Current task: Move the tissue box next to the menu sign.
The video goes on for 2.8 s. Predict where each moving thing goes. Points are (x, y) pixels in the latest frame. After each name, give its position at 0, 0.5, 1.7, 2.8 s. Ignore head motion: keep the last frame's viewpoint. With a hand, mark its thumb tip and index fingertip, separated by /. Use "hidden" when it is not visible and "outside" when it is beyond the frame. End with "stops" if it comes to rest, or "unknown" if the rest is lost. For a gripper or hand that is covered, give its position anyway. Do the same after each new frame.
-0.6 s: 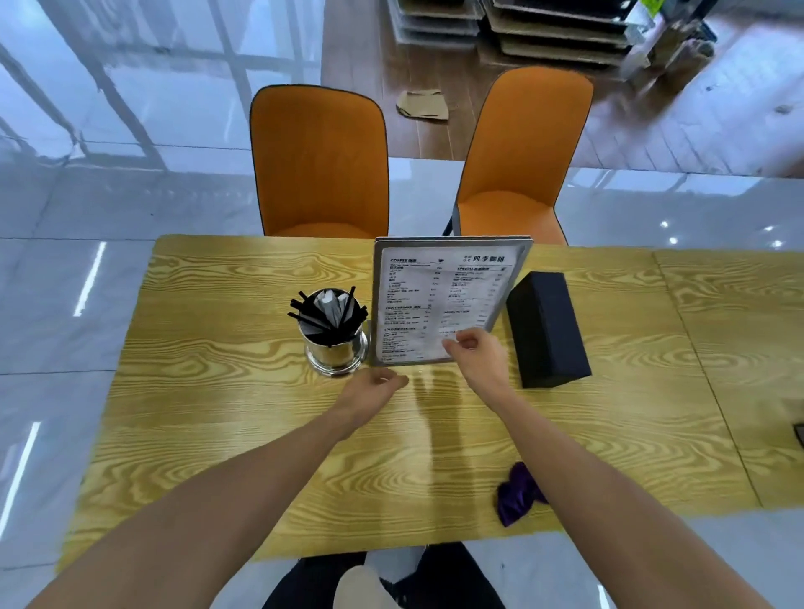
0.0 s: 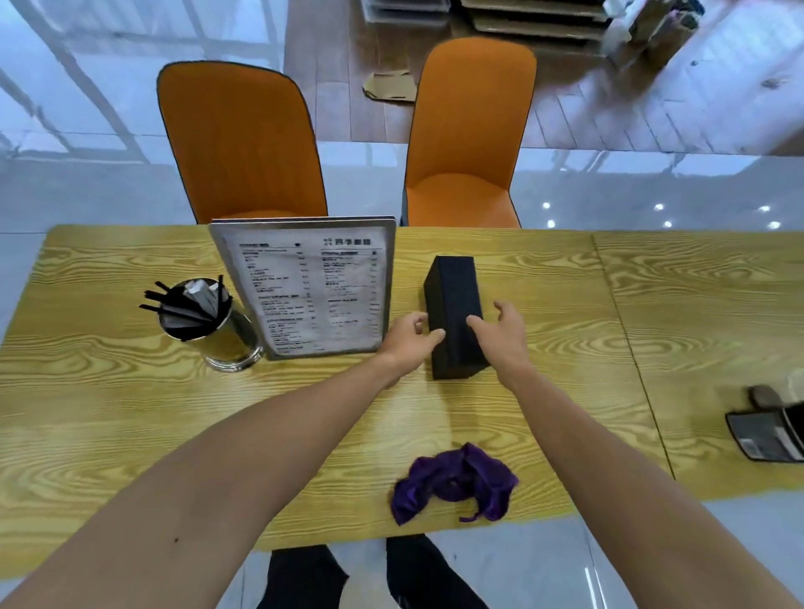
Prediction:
black tissue box: (455, 315) (460, 313) (468, 327) (443, 329)
left hand: (445, 328)/(426, 313) (449, 341)/(434, 326) (418, 348)/(417, 350) (387, 354)/(381, 348)
right hand: (470, 316)/(495, 301) (468, 332)/(468, 326) (503, 338)/(512, 323) (475, 342)/(488, 315)

